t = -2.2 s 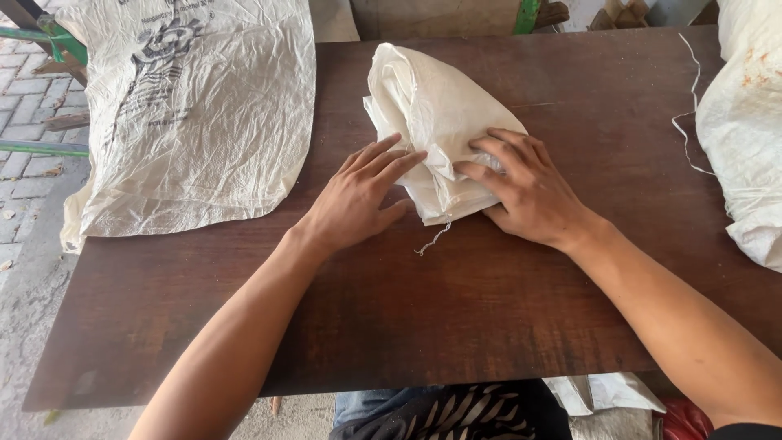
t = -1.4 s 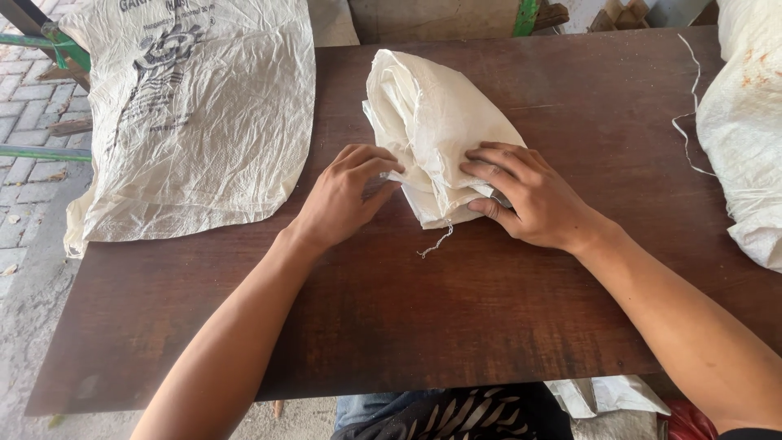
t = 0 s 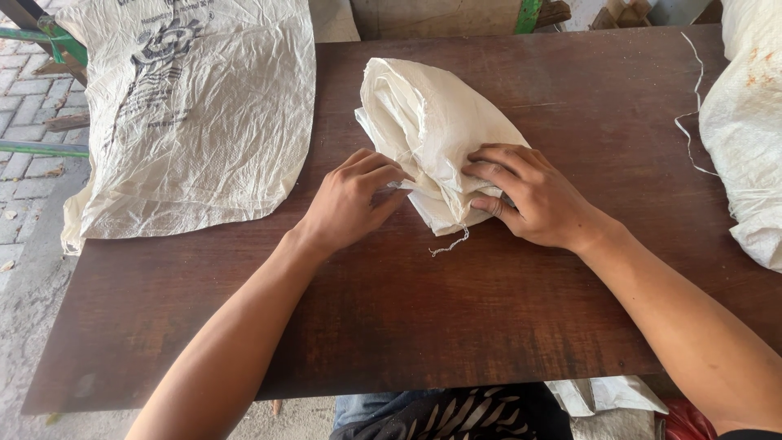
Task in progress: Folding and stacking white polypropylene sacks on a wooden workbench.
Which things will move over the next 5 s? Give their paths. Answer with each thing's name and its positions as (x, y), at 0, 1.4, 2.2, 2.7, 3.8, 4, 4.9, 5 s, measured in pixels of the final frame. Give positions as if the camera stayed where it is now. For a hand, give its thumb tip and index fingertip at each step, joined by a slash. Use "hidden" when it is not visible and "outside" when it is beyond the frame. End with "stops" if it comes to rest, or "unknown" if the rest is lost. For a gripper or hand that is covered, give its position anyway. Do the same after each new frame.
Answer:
left hand: (403, 198)/(403, 176) (404, 198)/(406, 175) (406, 197)/(406, 176) (405, 200)/(405, 180) (420, 221)/(409, 180) (428, 237)/(420, 181) (423, 236)/(445, 162) (424, 230)/(447, 170)

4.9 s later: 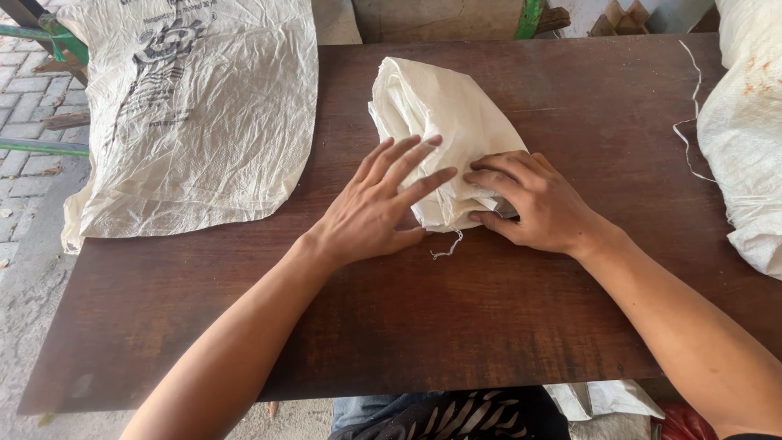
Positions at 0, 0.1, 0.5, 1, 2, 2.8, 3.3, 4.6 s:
left hand: (426, 239)/(449, 166) (426, 233)/(451, 174) (425, 218)/(445, 179) (413, 180)/(411, 165) (429, 191)/(408, 180) stops
right hand: (476, 220)/(469, 180) (478, 218)/(471, 179) (469, 224)/(465, 181) (487, 207)/(474, 173) (476, 204)/(482, 171) (470, 203)/(474, 177) (471, 204)/(476, 177) (469, 219)/(475, 176)

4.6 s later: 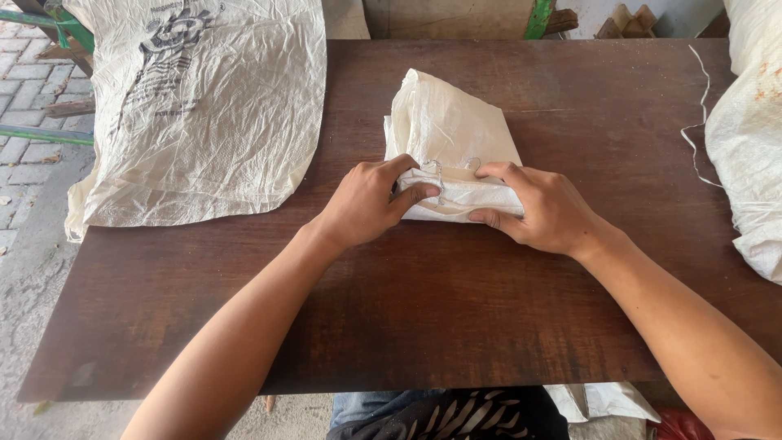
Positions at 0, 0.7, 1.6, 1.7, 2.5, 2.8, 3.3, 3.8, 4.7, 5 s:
left hand: (435, 192)/(418, 174) (434, 194)/(419, 174) (429, 186)/(414, 168) (428, 184)/(414, 167) (420, 166)/(404, 167) (421, 166)/(402, 149) (443, 218)/(432, 171) (437, 205)/(433, 172) stops
right hand: (474, 217)/(480, 174) (473, 218)/(479, 174) (477, 208)/(478, 177) (477, 207)/(477, 179) (461, 214)/(461, 171) (460, 210)/(459, 181) stops

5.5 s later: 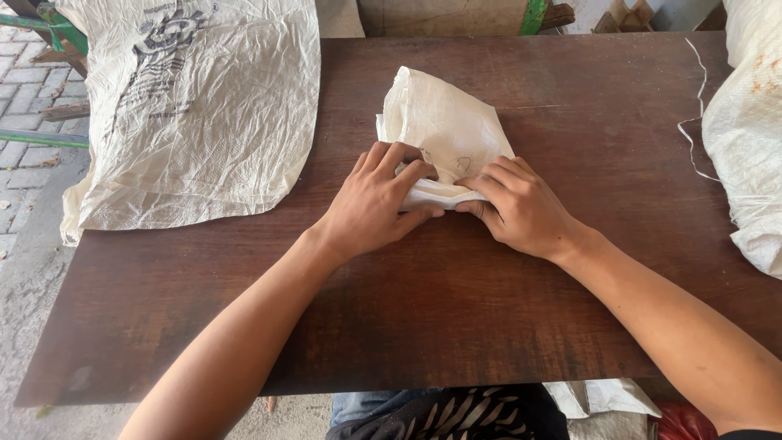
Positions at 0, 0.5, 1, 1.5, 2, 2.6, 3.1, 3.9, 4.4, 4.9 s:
plain white polypropylene sack: (444, 147) (443, 148) (439, 148) (434, 163) (438, 163) (439, 165) (438, 171) (436, 175) (438, 176) (438, 184)
left hand: (436, 212)/(430, 170) (427, 219)/(431, 167) (432, 202)/(419, 166) (434, 182)/(414, 167) (425, 165)/(405, 174) (452, 204)/(420, 167) (451, 187)/(412, 178) (438, 185)/(413, 172) (440, 178)/(414, 168) (437, 173)/(410, 177)
right hand: (459, 209)/(460, 186) (470, 196)/(473, 196) (468, 181)/(477, 167) (455, 198)/(480, 181) (456, 185)/(475, 186) (461, 171)/(467, 173) (457, 193)/(471, 172) (442, 215)/(466, 184) (441, 211)/(466, 185) (442, 215)/(459, 184)

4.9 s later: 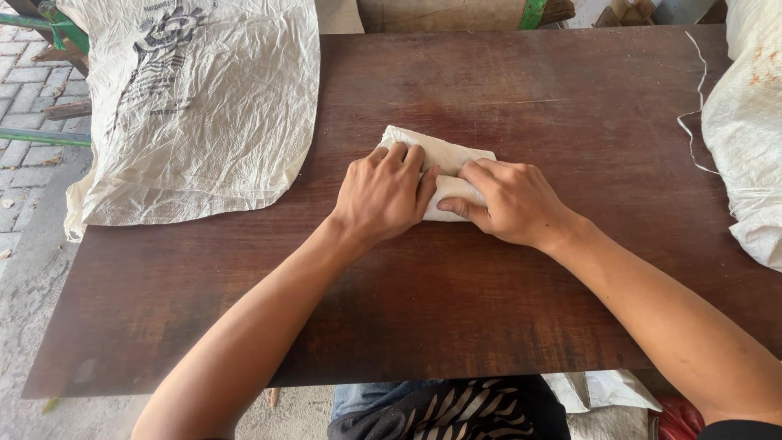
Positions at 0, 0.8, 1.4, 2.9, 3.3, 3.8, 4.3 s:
plain white polypropylene sack: (437, 178) (435, 175) (436, 176) (442, 181) (440, 182) (449, 192) (445, 196)
left hand: (436, 167)/(409, 172) (431, 161)/(409, 170) (433, 166)/(411, 168) (451, 174)/(417, 170) (431, 154)/(409, 177) (452, 173)/(421, 153) (441, 162)/(407, 178)
right hand: (441, 210)/(458, 179) (441, 231)/(453, 170) (443, 232)/(454, 173) (452, 224)/(463, 171) (449, 224)/(478, 172) (453, 204)/(484, 192) (452, 232)/(465, 163)

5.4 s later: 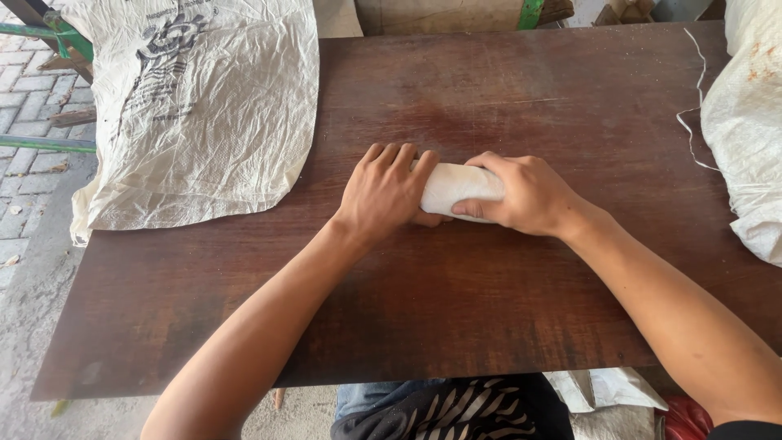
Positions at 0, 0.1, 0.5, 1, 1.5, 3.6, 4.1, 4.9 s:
right hand: (457, 214)/(466, 172) (456, 217)/(466, 171) (461, 232)/(465, 162) (463, 228)/(461, 161) (459, 229)/(461, 162) (461, 236)/(462, 161) stops

